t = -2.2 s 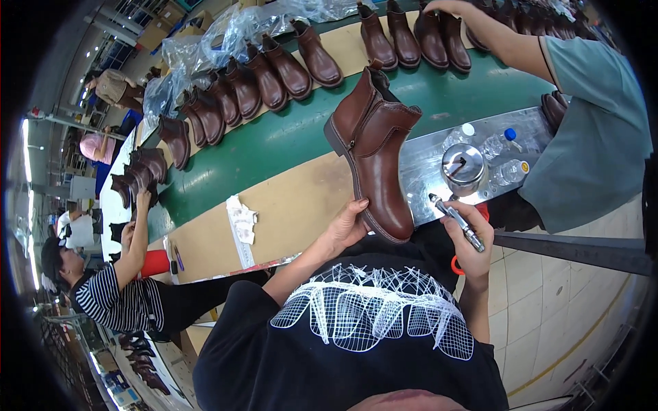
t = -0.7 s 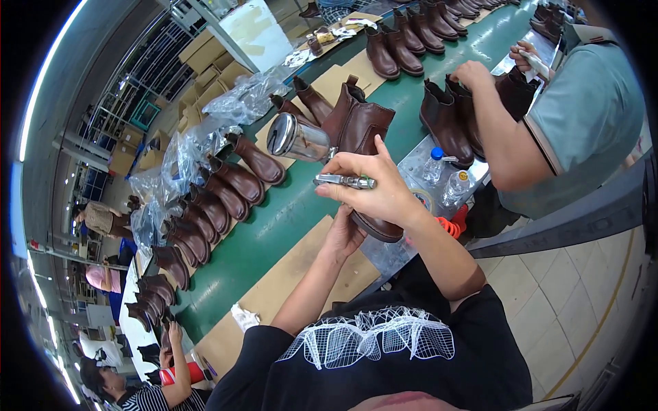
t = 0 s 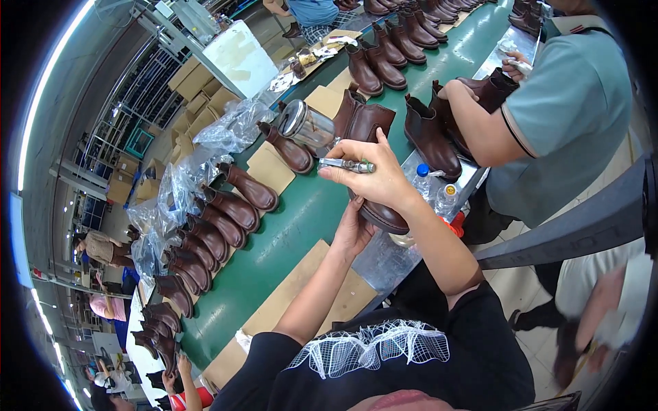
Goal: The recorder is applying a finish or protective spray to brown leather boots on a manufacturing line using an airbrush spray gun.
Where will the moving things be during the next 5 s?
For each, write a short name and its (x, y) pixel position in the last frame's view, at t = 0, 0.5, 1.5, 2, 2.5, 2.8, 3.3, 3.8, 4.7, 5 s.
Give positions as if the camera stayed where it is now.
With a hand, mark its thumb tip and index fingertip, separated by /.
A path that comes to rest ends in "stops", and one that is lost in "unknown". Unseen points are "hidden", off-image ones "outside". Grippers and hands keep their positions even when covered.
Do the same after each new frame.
metal spray gun with paint cup: (327, 148) (331, 149) (351, 249) (351, 259) (348, 271) (347, 274) (346, 276) (344, 276) (347, 293) (342, 295)
brown leather boot with side zipper: (364, 126) (367, 127) (421, 55) stops
left hand: (357, 192)/(370, 189) (361, 191)/(374, 191) (373, 190)/(367, 173) (323, 265)/(329, 255) (318, 273)/(324, 265) (320, 275)/(326, 266) (323, 281)/(329, 273) (328, 284)/(335, 277) (282, 237)/(285, 233) (269, 194)/(276, 201)
right hand: (325, 176)/(334, 163) (327, 174)/(337, 162) (362, 282)/(362, 256) (359, 288)/(358, 268) (354, 297)/(353, 276) (355, 298)/(353, 279) (352, 299)/(352, 282) (351, 299)/(351, 282) (359, 310)/(351, 294) (351, 308)/(347, 293)

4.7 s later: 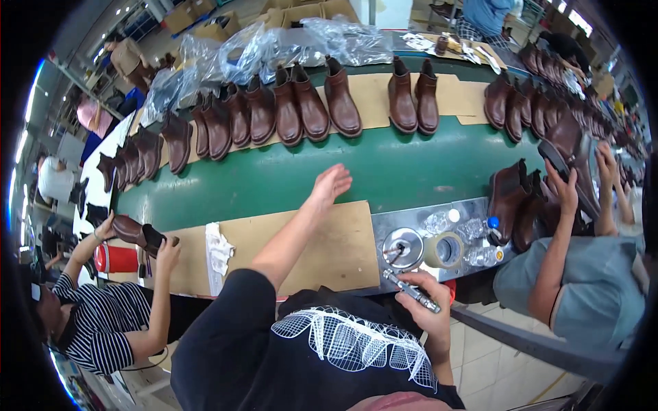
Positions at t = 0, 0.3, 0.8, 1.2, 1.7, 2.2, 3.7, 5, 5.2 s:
metal spray gun with paint cup: (399, 275) (362, 245) (373, 256) (382, 341) (314, 393) (270, 378) (362, 350) (440, 262) (436, 261)
brown leather boot with elastic panel: (342, 101) (330, 103) (326, 85) (326, 156) (329, 219) (329, 220) (318, 208) (322, 249) (318, 246)
left hand: (339, 171)/(341, 169) (349, 125)/(345, 134) (324, 118)/(329, 116) (317, 205)/(338, 181) (342, 273)/(334, 234) (342, 270)/(332, 235) (338, 269)/(328, 228) (336, 270)/(337, 271) (335, 264)/(342, 265)
right hand: (398, 297)/(403, 279) (387, 289)/(392, 273) (396, 290)/(400, 273) (433, 315)/(435, 292) (412, 299)/(426, 273) (383, 309)/(398, 284) (432, 283)/(441, 266) (438, 265)/(457, 259) (441, 271)/(459, 263)

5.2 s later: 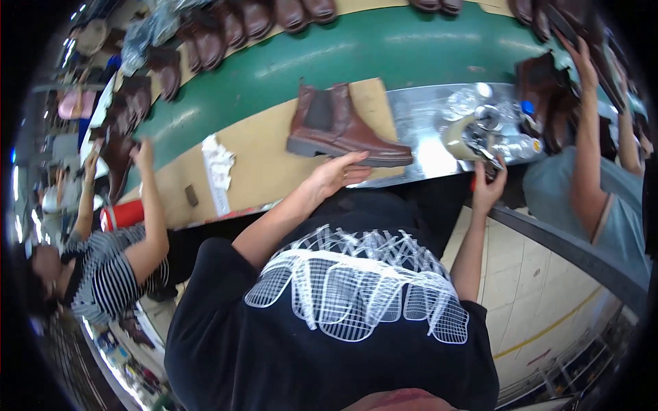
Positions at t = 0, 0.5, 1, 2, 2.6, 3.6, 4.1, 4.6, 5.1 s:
brown leather boot with elastic panel: (339, 130) (338, 126) (316, 123) (330, 124) (343, 153) (340, 174) (337, 180) (341, 183) (342, 182)
small brown sponge block: (191, 195) (191, 195) (191, 195) (371, 153) (411, 140) (363, 143) (346, 160) (350, 169) (353, 182)
left hand: (361, 151)/(367, 156) (368, 148)/(375, 150) (311, 165)/(314, 163) (359, 173)/(354, 143) (349, 95)/(347, 102) (332, 126)/(328, 140) (327, 136)/(325, 150) (326, 138)/(330, 149) (323, 141)/(324, 154)
right hand: (479, 163)/(497, 157) (480, 183)/(502, 179) (377, 145)/(387, 108) (369, 159)/(364, 138) (403, 149)/(399, 149) (360, 151)/(368, 137) (342, 166)/(351, 155) (346, 173)/(354, 165) (347, 182)/(354, 172)

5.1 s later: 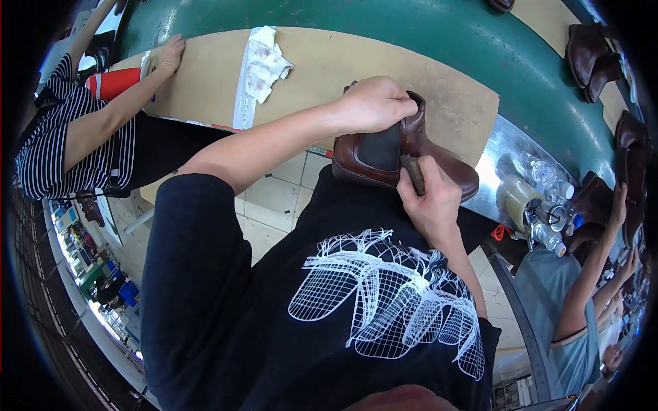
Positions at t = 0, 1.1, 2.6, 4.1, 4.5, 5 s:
metal spray gun with paint cup: (541, 219) (541, 219) (520, 206) (541, 282) (552, 275) (557, 271)
brown leather boot with elastic panel: (392, 152) (401, 147) (399, 123) (427, 119) (465, 135) (493, 135)
small brown sponge block: (413, 172) (445, 175) (238, 87) stops
left hand: (407, 108)/(397, 119) (419, 101)/(418, 95) (331, 135)/(336, 137) (391, 132)/(374, 98) (408, 137)/(414, 88) (415, 126)/(427, 85)
right hand: (408, 167)/(422, 165) (431, 170)/(442, 164) (510, 220)/(516, 220) (516, 307)/(538, 294) (527, 312)/(549, 284) (535, 303)/(551, 278)

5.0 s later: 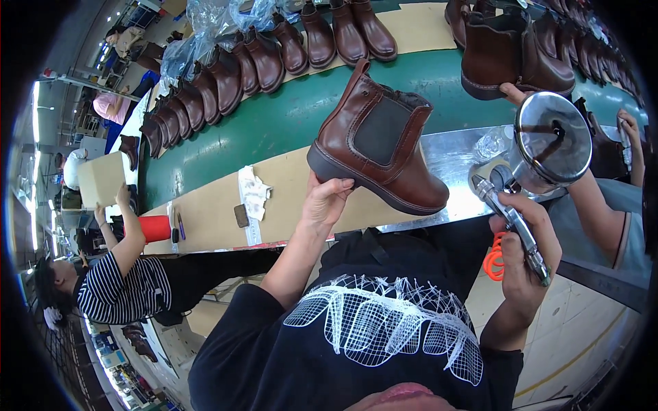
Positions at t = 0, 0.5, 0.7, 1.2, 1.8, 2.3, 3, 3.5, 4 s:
metal spray gun with paint cup: (516, 187) (543, 214) (554, 230) (548, 255) (572, 256) (491, 219) (563, 242) (557, 219) (536, 236)
brown leather boot with side zipper: (511, 58) (511, 58) (511, 58) (483, 59) (346, 111) (337, 121) (364, 136) (365, 145) (348, 134)
brown leather boot with elastic panel: (376, 146) (369, 195) stops
left hand: (344, 182)/(339, 150) (322, 187)/(286, 168) (399, 155)/(368, 108) (452, 101)/(437, 79) (385, 136)/(358, 114) (383, 143)/(358, 120) (349, 151)/(340, 111) (343, 159)/(337, 111) (353, 149)/(334, 115)
right hand: (503, 229)/(509, 196) (522, 243)/(525, 213) (526, 250)/(530, 222) (521, 265)/(527, 237) (531, 279)/(539, 201) (481, 235)/(498, 182) (545, 273)/(549, 204) (543, 243)/(547, 201) (526, 270)/(534, 205)

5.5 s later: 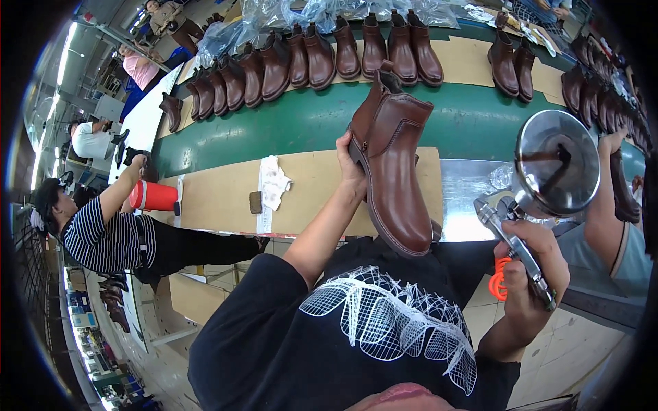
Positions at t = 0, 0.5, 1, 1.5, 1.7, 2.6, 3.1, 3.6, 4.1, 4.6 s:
metal spray gun with paint cup: (517, 211) (521, 213) (536, 213) (515, 209) (523, 216) (537, 216) (517, 197) (515, 219) (498, 217) (497, 209)
brown leather boot with side zipper: (393, 159) (392, 159) (393, 158) (398, 158) (393, 162) (449, 77) (479, 62) stops
brown leather boot with elastic panel: (432, 228) (432, 228) (432, 228) (432, 228) (432, 228) (432, 228) (432, 228) (432, 228) (396, 174) (401, 175)
left hand: (345, 129)/(371, 118) (347, 127)/(373, 114) (346, 127)/(372, 118) (348, 126)/(377, 117) (345, 127)/(371, 120) (401, 90)/(399, 78) (464, 67)/(455, 62) (350, 125)/(353, 115) (366, 172)/(359, 184) (377, 195)/(357, 174)
right hand: (507, 265)/(516, 227) (507, 261)/(516, 227) (524, 258)/(527, 226) (496, 259)/(507, 230) (510, 255)/(516, 229) (527, 246)/(528, 226) (516, 221)/(514, 209) (513, 243)/(510, 231) (491, 240)/(492, 222) (495, 233)/(495, 215)

